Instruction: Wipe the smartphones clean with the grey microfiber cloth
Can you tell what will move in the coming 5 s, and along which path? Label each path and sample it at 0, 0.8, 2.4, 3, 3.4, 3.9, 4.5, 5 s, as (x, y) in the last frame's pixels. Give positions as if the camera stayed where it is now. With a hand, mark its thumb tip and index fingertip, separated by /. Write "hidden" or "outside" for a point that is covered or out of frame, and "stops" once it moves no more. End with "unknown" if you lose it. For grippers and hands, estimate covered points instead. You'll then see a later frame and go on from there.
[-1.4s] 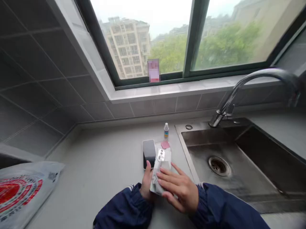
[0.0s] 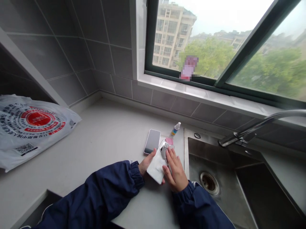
white-backed smartphone with black screen: (160, 163) (160, 163) hidden (155, 157) (153, 157) (158, 165) (160, 166) (159, 168)
grey microfiber cloth: (165, 153) (160, 163) (159, 159) (157, 171) (170, 165) (183, 151) (166, 154) (162, 155)
right hand: (165, 166)/(167, 151) (160, 178)/(155, 166) (159, 176)/(157, 161) (159, 178)/(156, 168) (172, 166)/(169, 163) (183, 155)/(181, 148) (167, 166)/(167, 150) (156, 172)/(159, 152)

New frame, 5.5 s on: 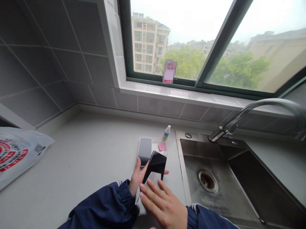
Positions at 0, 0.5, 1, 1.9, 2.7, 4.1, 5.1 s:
grey microfiber cloth: (147, 193) (149, 175) (151, 180) (156, 167) (155, 196) (156, 186) (151, 188)
left hand: (140, 157)/(160, 160) (141, 157)/(163, 161) (140, 157)/(159, 156) (142, 157)/(166, 162) (133, 157)/(160, 157) stops
right hand: outside/(141, 196) (151, 202)/(144, 173) (150, 204)/(150, 175) (163, 174)/(160, 157) outside/(150, 197) (161, 195)/(155, 186) (153, 208)/(147, 188)

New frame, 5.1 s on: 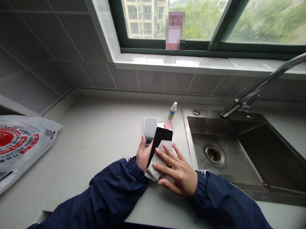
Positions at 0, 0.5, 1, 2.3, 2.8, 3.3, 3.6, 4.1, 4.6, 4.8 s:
white-backed smartphone with black screen: (159, 153) (161, 154) (163, 156) (165, 163) (165, 162) stops
grey microfiber cloth: (159, 163) (168, 140) (168, 138) (164, 148) (162, 150) (161, 150) (163, 154) (163, 153) (161, 154) (160, 154)
left hand: (145, 135)/(167, 135) (147, 136)/(170, 138) (149, 137)/(171, 139) (157, 142)/(181, 161) unknown
right hand: (161, 178)/(155, 163) (176, 150)/(173, 137) (176, 150)/(172, 137) (170, 164)/(165, 144) (166, 168)/(163, 148) (167, 167)/(163, 148) (165, 177)/(159, 156) (163, 177)/(158, 155) (166, 170)/(161, 151) (166, 169)/(161, 150)

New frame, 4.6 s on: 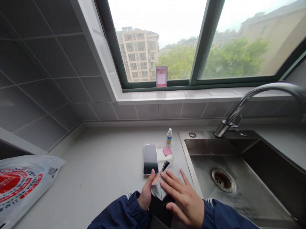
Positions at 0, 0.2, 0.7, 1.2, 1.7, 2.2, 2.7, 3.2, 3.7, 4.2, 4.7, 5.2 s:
grey microfiber cloth: (161, 186) (160, 185) (160, 185) (161, 184) (161, 183) (161, 183) (166, 179) (165, 178) (163, 182) (165, 180) (169, 174) (171, 170)
right hand: (167, 205)/(160, 182) (167, 204)/(160, 181) (168, 203)/(161, 180) (168, 203)/(161, 180) (168, 201)/(161, 179) (168, 201)/(162, 179) (169, 195)/(163, 175) (172, 191)/(165, 174) (171, 196)/(163, 180) (175, 183)/(172, 175) (177, 178)/(177, 172) (182, 174)/(183, 178)

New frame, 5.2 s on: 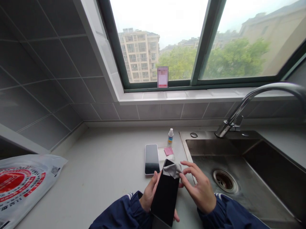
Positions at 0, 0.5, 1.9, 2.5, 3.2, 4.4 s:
grey microfiber cloth: (173, 170) (183, 167) (163, 184) (171, 174) (161, 193) (174, 173)
left hand: (157, 171)/(174, 170) (156, 172)/(174, 170) (159, 169)/(176, 174) (158, 172)/(174, 169) (157, 169)/(174, 179) (158, 173)/(175, 167)
right hand: (183, 174)/(185, 178) (187, 170)/(192, 178) (167, 227)/(159, 189) (173, 192)/(168, 172) outside/(156, 194) (176, 185)/(171, 168)

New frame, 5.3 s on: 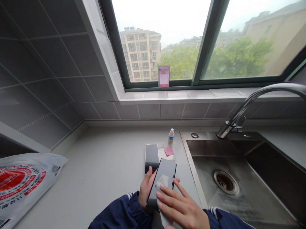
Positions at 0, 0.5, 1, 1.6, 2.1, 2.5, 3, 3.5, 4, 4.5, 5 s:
white-backed smartphone with black screen: (162, 187) (162, 191) (164, 192) (167, 193) (166, 194) (165, 193) (165, 192) (165, 192) (166, 193) stops
grey microfiber cloth: (164, 194) (175, 175) (165, 190) (166, 182) (173, 171) (176, 174) (168, 182) (173, 171) (166, 179) (169, 175) (173, 175)
right hand: (166, 228)/(158, 204) (179, 186)/(172, 171) (172, 228)/(161, 201) (165, 212)/(161, 184) (176, 185)/(171, 168) (178, 182)/(172, 169) (171, 208)/(162, 192) (177, 188)/(168, 175) (172, 206)/(162, 192) (173, 204)/(164, 186) (176, 193)/(167, 178)

